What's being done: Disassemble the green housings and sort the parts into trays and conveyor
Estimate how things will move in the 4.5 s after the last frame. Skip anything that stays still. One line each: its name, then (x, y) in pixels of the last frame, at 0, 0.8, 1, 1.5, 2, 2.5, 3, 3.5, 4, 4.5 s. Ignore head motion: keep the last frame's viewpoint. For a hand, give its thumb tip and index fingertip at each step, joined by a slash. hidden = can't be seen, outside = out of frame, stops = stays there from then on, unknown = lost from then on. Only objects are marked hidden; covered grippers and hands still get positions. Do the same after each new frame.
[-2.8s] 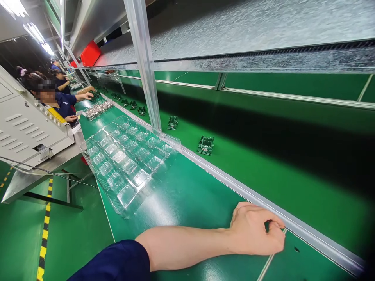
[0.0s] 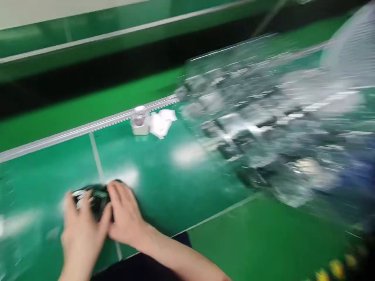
green housing assembly: (101, 199) (117, 195) (118, 196) (120, 201) (120, 203) (114, 221) (115, 228) (117, 199) (107, 213) (107, 215)
green housing assembly: hidden (85, 185) (87, 199) (87, 214) (88, 216) (76, 207) (76, 207) (92, 209) (82, 217) (82, 218)
right hand: (101, 213)/(105, 183) (103, 205)/(109, 182) (106, 206)/(111, 182) (109, 212)/(111, 186) (110, 213)/(112, 187) (103, 227)/(100, 201) (101, 233)/(99, 211) (108, 209)/(110, 185) (97, 221)/(94, 197) (98, 223)/(93, 199)

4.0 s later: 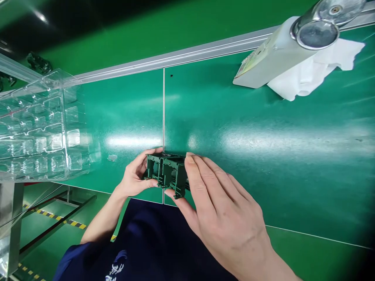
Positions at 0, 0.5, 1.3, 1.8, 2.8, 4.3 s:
green housing assembly: (175, 175) (176, 178) (194, 184) (190, 184) (188, 184) (317, 233)
green housing assembly: (154, 169) (155, 170) (170, 185) (160, 180) (159, 178) (135, 159)
left hand: (159, 185)/(156, 149) (160, 187)/(157, 149) (171, 203)/(166, 165) (163, 196)/(150, 162) (163, 200)/(151, 157) (117, 190)/(133, 197)
right hand: (175, 182)/(180, 157) (176, 185)/(181, 159) (188, 196)/(198, 159) (189, 195)/(203, 164) (189, 194)/(195, 160) outside

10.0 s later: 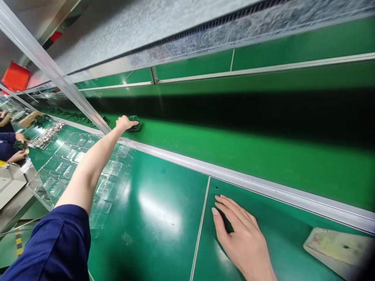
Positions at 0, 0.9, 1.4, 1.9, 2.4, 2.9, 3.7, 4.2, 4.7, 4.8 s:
green housing assembly: (135, 123) (199, 261) (206, 263) (202, 264) (201, 267) (202, 270) (219, 280) (223, 279) outside outside
green housing assembly: hidden (173, 226) (180, 254) (171, 237) (171, 234) (169, 231) (181, 247) (185, 246) hidden hidden
left hand: (137, 122)/(130, 121) (199, 239)/(182, 217) (188, 266)/(174, 216) (157, 218)/(162, 195) (165, 222)/(170, 208) (165, 203)/(166, 205) (182, 228)/(189, 213) (198, 237)/(206, 238) outside/(225, 262) outside/(223, 268)
right hand: (214, 210)/(210, 204) (180, 251)/(197, 209) (198, 238)/(197, 217) (198, 242)/(196, 208) (195, 244)/(193, 207) (191, 246)/(191, 206) (208, 259)/(201, 220) (199, 248)/(198, 223) (194, 274)/(218, 250) outside/(219, 260)

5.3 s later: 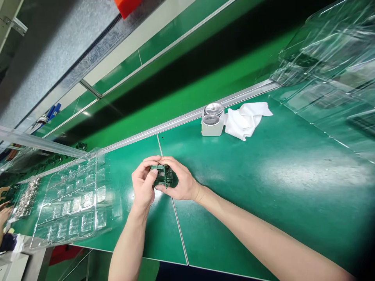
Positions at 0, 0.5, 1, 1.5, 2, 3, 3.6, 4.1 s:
green housing assembly: (163, 176) (170, 159) (168, 180) (151, 199) (148, 201) (171, 212) (171, 216) (183, 189)
green housing assembly: hidden (147, 176) (150, 182) (139, 198) (139, 199) (139, 206) (142, 213) (140, 196)
left hand: (158, 167)/(158, 166) (137, 177)/(130, 161) (154, 192)/(147, 172) (147, 211)/(140, 183) (148, 215)/(143, 185) (158, 230)/(139, 189) (158, 239)/(147, 194) (146, 213)/(148, 209)
right hand: (156, 185)/(158, 164) (164, 164)/(165, 146) (164, 187)/(163, 167) (156, 208)/(149, 184) (156, 216)/(141, 184) (174, 227)/(166, 190) (170, 231)/(167, 191) (192, 206)/(178, 205)

